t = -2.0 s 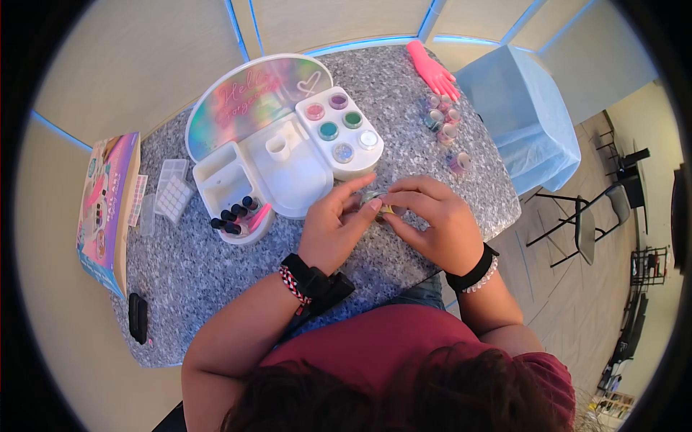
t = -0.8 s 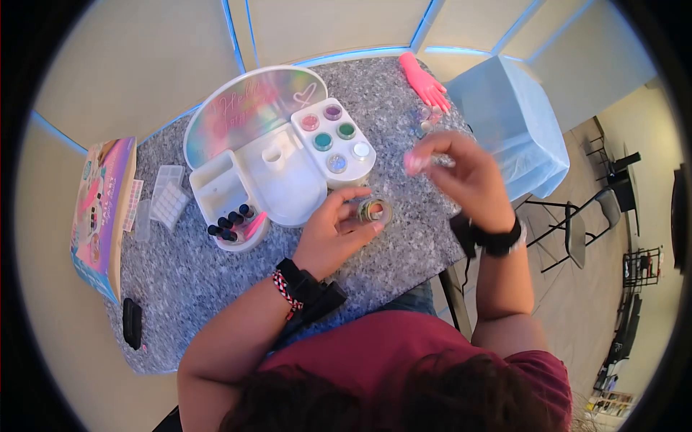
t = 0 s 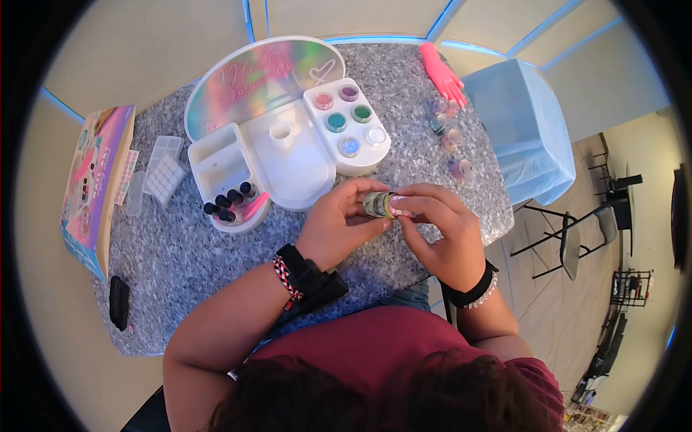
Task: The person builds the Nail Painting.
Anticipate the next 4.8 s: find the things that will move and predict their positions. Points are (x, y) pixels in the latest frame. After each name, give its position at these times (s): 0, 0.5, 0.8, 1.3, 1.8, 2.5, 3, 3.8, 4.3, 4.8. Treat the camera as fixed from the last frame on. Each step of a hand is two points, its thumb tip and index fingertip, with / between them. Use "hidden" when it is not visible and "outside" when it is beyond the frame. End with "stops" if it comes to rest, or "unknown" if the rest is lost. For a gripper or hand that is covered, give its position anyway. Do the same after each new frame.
green floral nail foil roll: (377, 204) (381, 206) (389, 206) (387, 207) (378, 204) (378, 216) (377, 212) (384, 228) stops
light pink nail foil roll: (398, 204) (393, 204) (394, 207) (392, 208) (383, 205) hidden hidden hidden hidden hidden
bright pink patterned nail foil roll: (450, 109) (450, 109) (450, 109) (454, 106) (406, 198) (399, 213) (397, 212) (378, 199) (368, 226) (337, 216)
left hand: (386, 224)/(385, 186) (393, 223)/(389, 188) (385, 212)/(383, 184) (384, 211)/(385, 188) (389, 225)/(385, 184) (389, 234)/(386, 201) (388, 232)/(386, 200) (380, 208)/(382, 185) (364, 240)/(366, 205) (360, 237)/(356, 188)
right hand: (403, 217)/(401, 201) (402, 212)/(404, 196) (414, 199)/(406, 172) (453, 109)/(449, 94) (410, 213)/(407, 197) (408, 223)/(406, 211) (408, 221)/(403, 208) (396, 219)/(395, 192) (390, 224)/(375, 210) (355, 274)/(337, 223)

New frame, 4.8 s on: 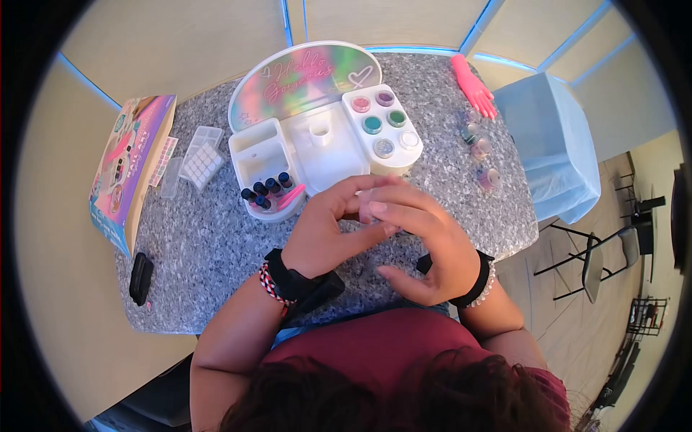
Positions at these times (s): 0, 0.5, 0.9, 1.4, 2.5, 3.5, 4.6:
green floral nail foil roll: (413, 223) (413, 223) (413, 223) hidden hidden (376, 234) (246, 161)
bright pink patterned nail foil roll: (369, 207) (392, 214) (395, 223) (398, 242) hidden hidden hidden
left hand: (390, 230)/(388, 185) (383, 209)/(389, 167) (390, 226)/(396, 176) (393, 243)/(395, 181) (379, 211)/(388, 184) (375, 255)/(383, 217) (234, 166)/(240, 135)
right hand: (382, 264)/(370, 208) (381, 228)/(398, 193) (374, 242)/(386, 205) (404, 253)/(411, 237) (414, 241)/(395, 205) (393, 244)/(384, 179) (467, 215)/(489, 186)

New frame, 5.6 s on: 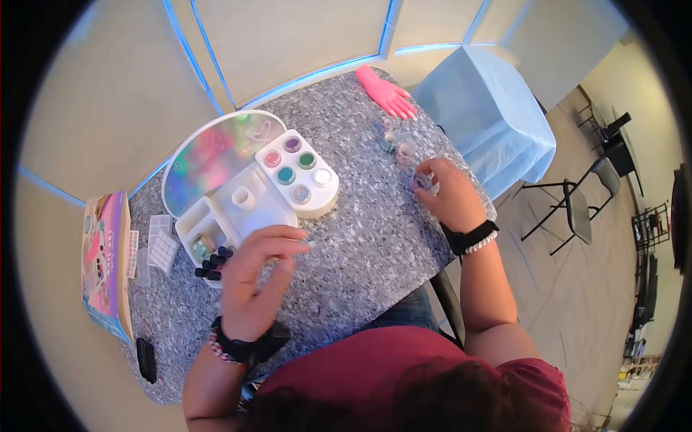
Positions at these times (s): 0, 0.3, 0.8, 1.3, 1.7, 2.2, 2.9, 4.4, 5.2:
lilac dotted nail foil roll: (423, 181) (323, 245) (311, 249) (305, 245) (297, 240) (295, 243) (286, 257) (323, 248) (289, 247)
white floral nail foil roll: (405, 154) (405, 154) (405, 154) (405, 154) (403, 150) (313, 239) (294, 251) hidden hidden
teal patterned nail foil roll: (389, 143) (389, 143) (389, 143) (389, 143) (389, 143) (389, 143) (389, 143) (345, 229) (311, 243)
left hand: (290, 259)/(301, 245) (328, 256)/(328, 235) (312, 263)/(309, 238) (307, 258)/(302, 237) (294, 248)/(289, 228) (299, 249)/(297, 233) (305, 254)/(305, 233) (327, 270)/(325, 245) (288, 240)/(305, 234)
right hand: (416, 186)/(422, 166) (340, 257)/(330, 224) (329, 258)/(329, 209) (325, 245)/(334, 209) (395, 152)/(405, 127) (323, 251)/(310, 233) (305, 270)/(279, 237) (348, 232)/(340, 215) (317, 255)/(305, 236)

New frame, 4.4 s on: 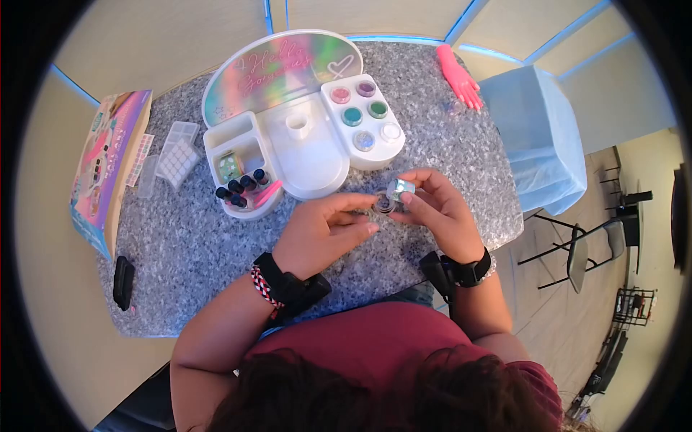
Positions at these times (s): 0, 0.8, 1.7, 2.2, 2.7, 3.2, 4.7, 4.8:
lilac dotted nail foil roll: (383, 203) (352, 191) (346, 188) (347, 190) (385, 194) (387, 199) stops
teal patterned nail foil roll: (401, 191) (372, 194) (366, 196) (365, 193) hidden hidden hidden hidden
purple patterned nail foil roll: (453, 108) (453, 108) (453, 108) (453, 108) (453, 108) (463, 105) (356, 220) (350, 218)
left hand: (372, 228)/(374, 202) (345, 183)/(360, 184) (348, 187)/(359, 184) (349, 190)/(357, 178) (345, 184)/(353, 176) (337, 183)/(352, 176) (342, 218)/(356, 205) (339, 209)/(354, 197)
right hand: (406, 195)/(400, 176) (375, 209)/(374, 184) (368, 204)/(362, 183) (367, 201)/(366, 169) (388, 206)/(389, 164) (458, 106)/(464, 93) (377, 228)/(378, 214) (363, 242)/(362, 228)

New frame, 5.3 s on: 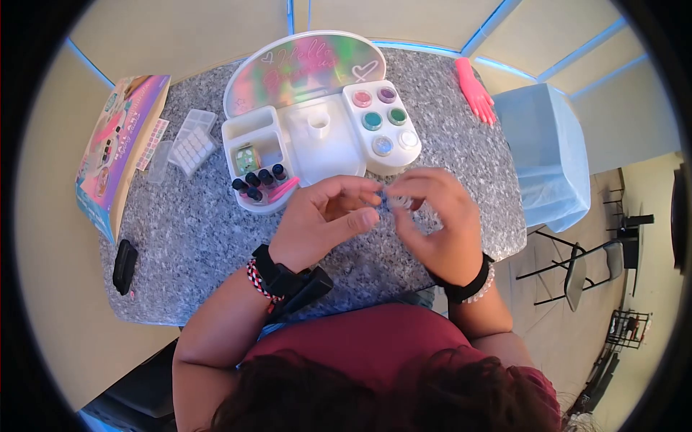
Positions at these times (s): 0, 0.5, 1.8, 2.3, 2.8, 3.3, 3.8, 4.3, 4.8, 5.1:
lilac dotted nail foil roll: (402, 202) (402, 202) (402, 202) (402, 202) (402, 202) (395, 209) (387, 230) (251, 132) (265, 155) (264, 158)
left hand: (373, 210)/(380, 193) (364, 200)/(373, 192) (383, 230)/(386, 204) (383, 232)/(386, 202) (381, 231)/(385, 201) (377, 225)/(381, 199) (377, 248)/(399, 211) (247, 139)/(242, 103) (262, 159)/(261, 144) (229, 125)/(231, 115)
right hand: (395, 216)/(391, 196) (420, 206)/(418, 190) (401, 216)/(398, 197) (404, 216)/(402, 210) (401, 219)/(406, 204) (401, 222)/(409, 209) (400, 235)/(387, 215) (429, 212)/(419, 193) (444, 209)/(435, 195) (464, 141)/(453, 127)

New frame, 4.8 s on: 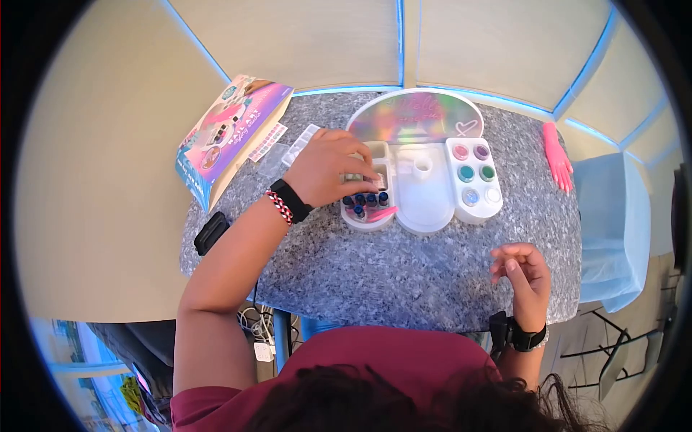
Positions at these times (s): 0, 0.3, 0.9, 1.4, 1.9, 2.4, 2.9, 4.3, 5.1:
clear plastic compartment box: (307, 135) (307, 135) (307, 135) (323, 137) (329, 123) (360, 132) stops
white tray of false nails: (294, 156) (294, 156) (294, 156) (294, 156) (294, 156) (294, 156) (294, 156) (359, 152) (363, 148)
left hand: (371, 184)/(373, 172) (351, 150)/(354, 142) (294, 135)/(320, 145) (331, 143)/(315, 118) (339, 112)/(315, 92) (360, 125)/(345, 107) (351, 136)/(326, 104) (368, 148)/(367, 140) (291, 162)/(278, 140)
right hand: (508, 260)/(504, 247) (536, 204)/(529, 190) (527, 179)/(512, 169) (538, 185)/(524, 175) (532, 184)/(522, 178) (535, 185)/(526, 178) (537, 206)/(524, 194) (531, 222)/(525, 212) (534, 224)/(527, 213)

